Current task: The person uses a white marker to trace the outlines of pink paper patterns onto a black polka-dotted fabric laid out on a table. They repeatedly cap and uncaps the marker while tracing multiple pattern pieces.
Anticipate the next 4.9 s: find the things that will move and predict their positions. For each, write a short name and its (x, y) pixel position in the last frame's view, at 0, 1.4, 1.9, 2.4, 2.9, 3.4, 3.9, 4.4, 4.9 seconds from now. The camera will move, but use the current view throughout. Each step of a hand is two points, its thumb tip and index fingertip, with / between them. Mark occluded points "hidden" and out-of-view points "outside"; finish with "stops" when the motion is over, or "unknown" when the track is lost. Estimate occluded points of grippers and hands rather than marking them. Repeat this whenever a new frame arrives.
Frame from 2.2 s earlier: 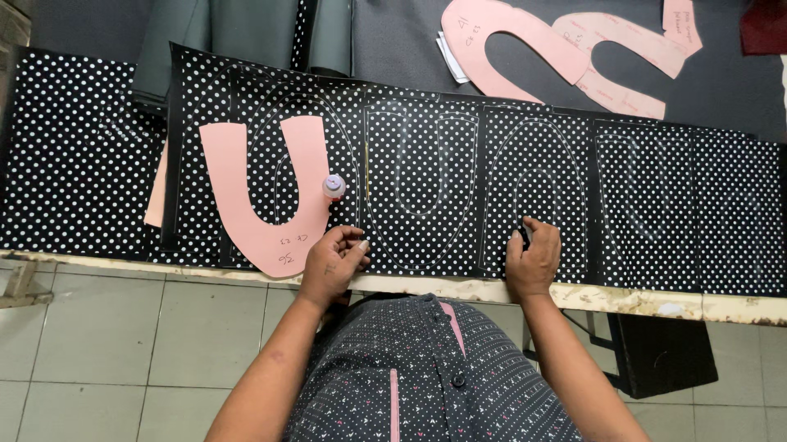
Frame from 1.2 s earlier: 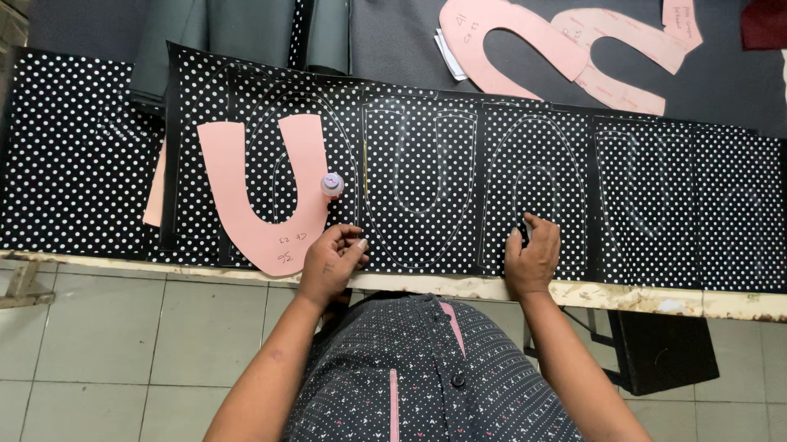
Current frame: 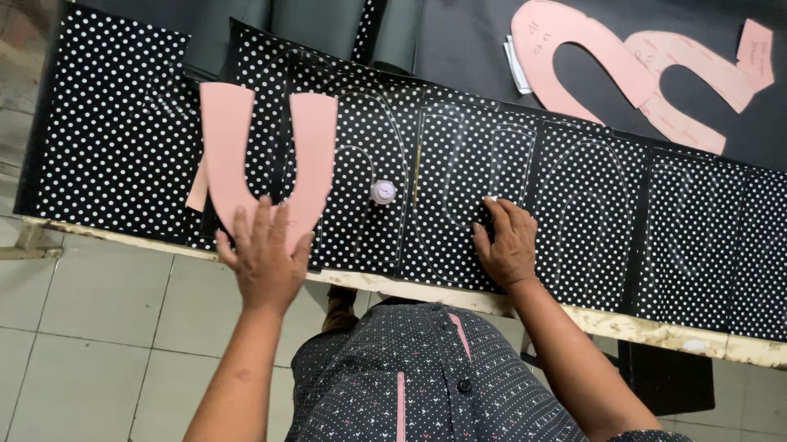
pink U-shaped paper pattern: (255, 219) (207, 208) stops
small white bottle with red label: (382, 193) (360, 190) (345, 189) (341, 194) (296, 189) (269, 180) (273, 181) stops
small white wad of tissue: (491, 199) (392, 207) (370, 217) (359, 223) (392, 225) (384, 219) (373, 211) hidden hidden
left hand: (309, 232)/(286, 203) (349, 196)/(379, 176) (332, 194)/(364, 174) (335, 200)/(352, 184) (318, 202)/(302, 173) (298, 186)/(267, 154) stops
right hand: (472, 218)/(485, 187) (393, 208)/(389, 202) (373, 206)/(368, 199) (360, 207)/(354, 200) (392, 213)/(390, 210) (383, 216)/(384, 211) (371, 208)/(374, 204) stops

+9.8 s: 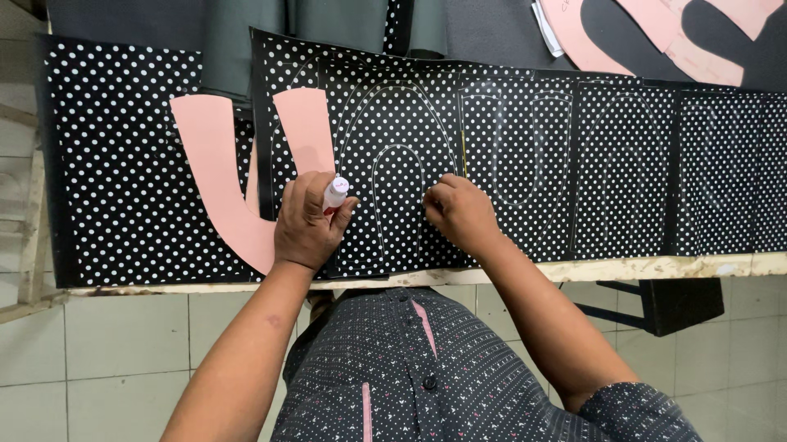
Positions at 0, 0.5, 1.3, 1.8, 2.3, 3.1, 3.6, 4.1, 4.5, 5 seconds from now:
right hand: (424, 203)/(429, 201) (440, 185)/(441, 182) (423, 188)/(428, 186) (429, 189)/(431, 186) (425, 188)/(428, 186) (427, 178)/(429, 175) (424, 173)/(427, 174) stops

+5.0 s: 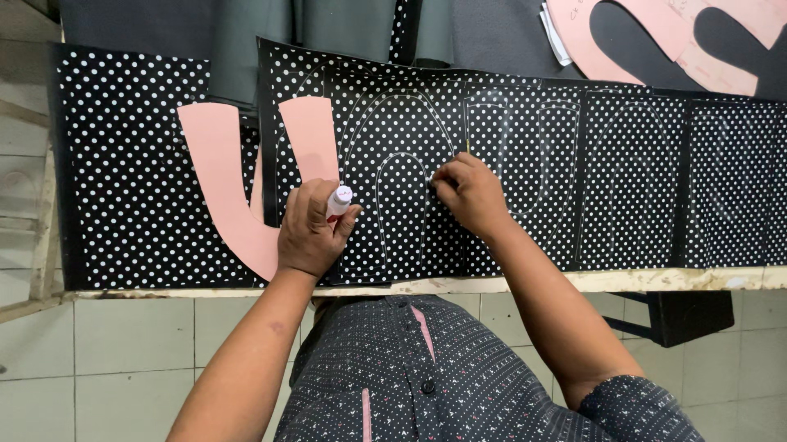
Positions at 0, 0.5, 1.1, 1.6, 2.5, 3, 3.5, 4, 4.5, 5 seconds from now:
small white bottle with red label: (338, 203) (336, 204) (336, 202) (394, 201) (365, 203) (349, 206) stops
small white wad of tissue: hidden hidden (462, 182) (428, 191) (437, 177) (424, 172) (430, 170) (436, 167) hidden hidden
left hand: (359, 206)/(336, 183) (358, 207)/(335, 182) (358, 203)/(333, 179) (401, 219)/(390, 182) (384, 210)/(362, 183) (373, 207)/(344, 182) stops
right hand: (434, 180)/(435, 178) (434, 179)/(437, 177) (471, 190)/(462, 182) (440, 195)/(433, 191) (448, 183)/(439, 176) (429, 174)/(431, 171) (432, 176)/(434, 172) (444, 171)/(445, 168) (428, 167)/(430, 164) (430, 165)/(432, 162)

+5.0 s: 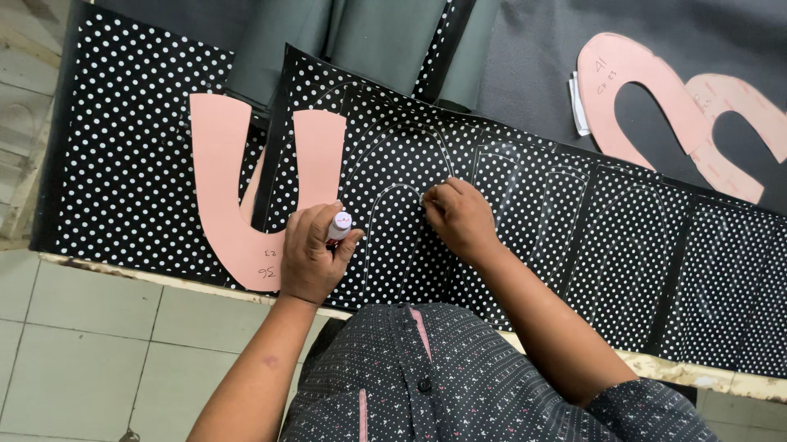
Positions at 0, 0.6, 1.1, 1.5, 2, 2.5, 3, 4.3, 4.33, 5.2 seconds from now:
small white bottle with red label: (338, 228) (338, 227) (338, 227) (339, 227) (339, 228) (340, 228) (339, 228) (363, 230) (364, 231) (349, 258)
small white wad of tissue: hidden (428, 203) (419, 190) (421, 187) (414, 183) (400, 179) hidden (399, 220) (397, 222) (380, 253)
left hand: (362, 233)/(338, 203) (363, 233)/(339, 203) (363, 234)/(339, 204) (364, 234)/(339, 203) (363, 233)/(339, 203) (363, 234)/(339, 204) (365, 233)/(340, 204) (370, 247)/(357, 212) (367, 248)/(358, 213) (340, 268)/(362, 246)
right hand: (429, 203)/(431, 200) (434, 209)/(435, 204) (424, 196)/(427, 192) (424, 194)/(426, 192) (419, 189)/(422, 185) (402, 184)/(406, 180) (394, 190)/(396, 185) (412, 224)/(405, 218) (409, 226)/(403, 219) (386, 250)/(375, 246)

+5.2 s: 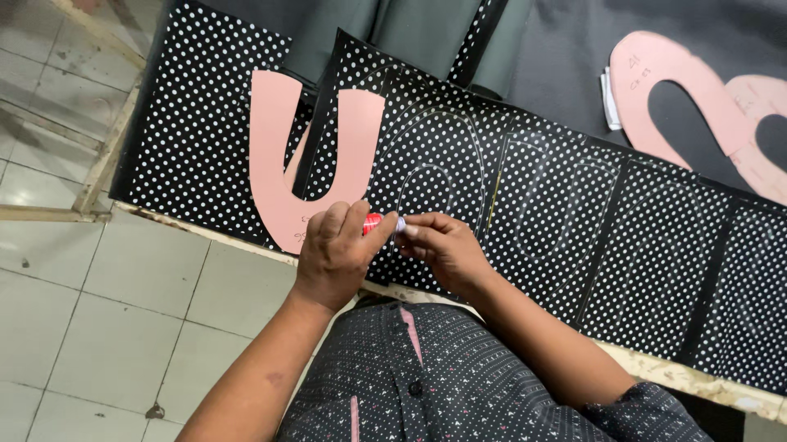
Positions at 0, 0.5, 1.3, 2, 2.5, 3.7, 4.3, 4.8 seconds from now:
small white bottle with red label: (379, 225) (397, 244) (327, 193) stops
small white wad of tissue: (407, 231) (423, 244) (420, 177) hidden hidden hidden (406, 189) (402, 198)
left hand: (370, 233)/(391, 214) (384, 255)/(395, 220) (348, 194)/(315, 175) stops
right hand: (413, 227)/(402, 224) (426, 243)/(420, 239) (422, 178)/(423, 174) (419, 172)/(417, 169) (415, 179)/(414, 175) (414, 188)/(406, 186) (412, 192)/(409, 186) (407, 199)/(406, 194)

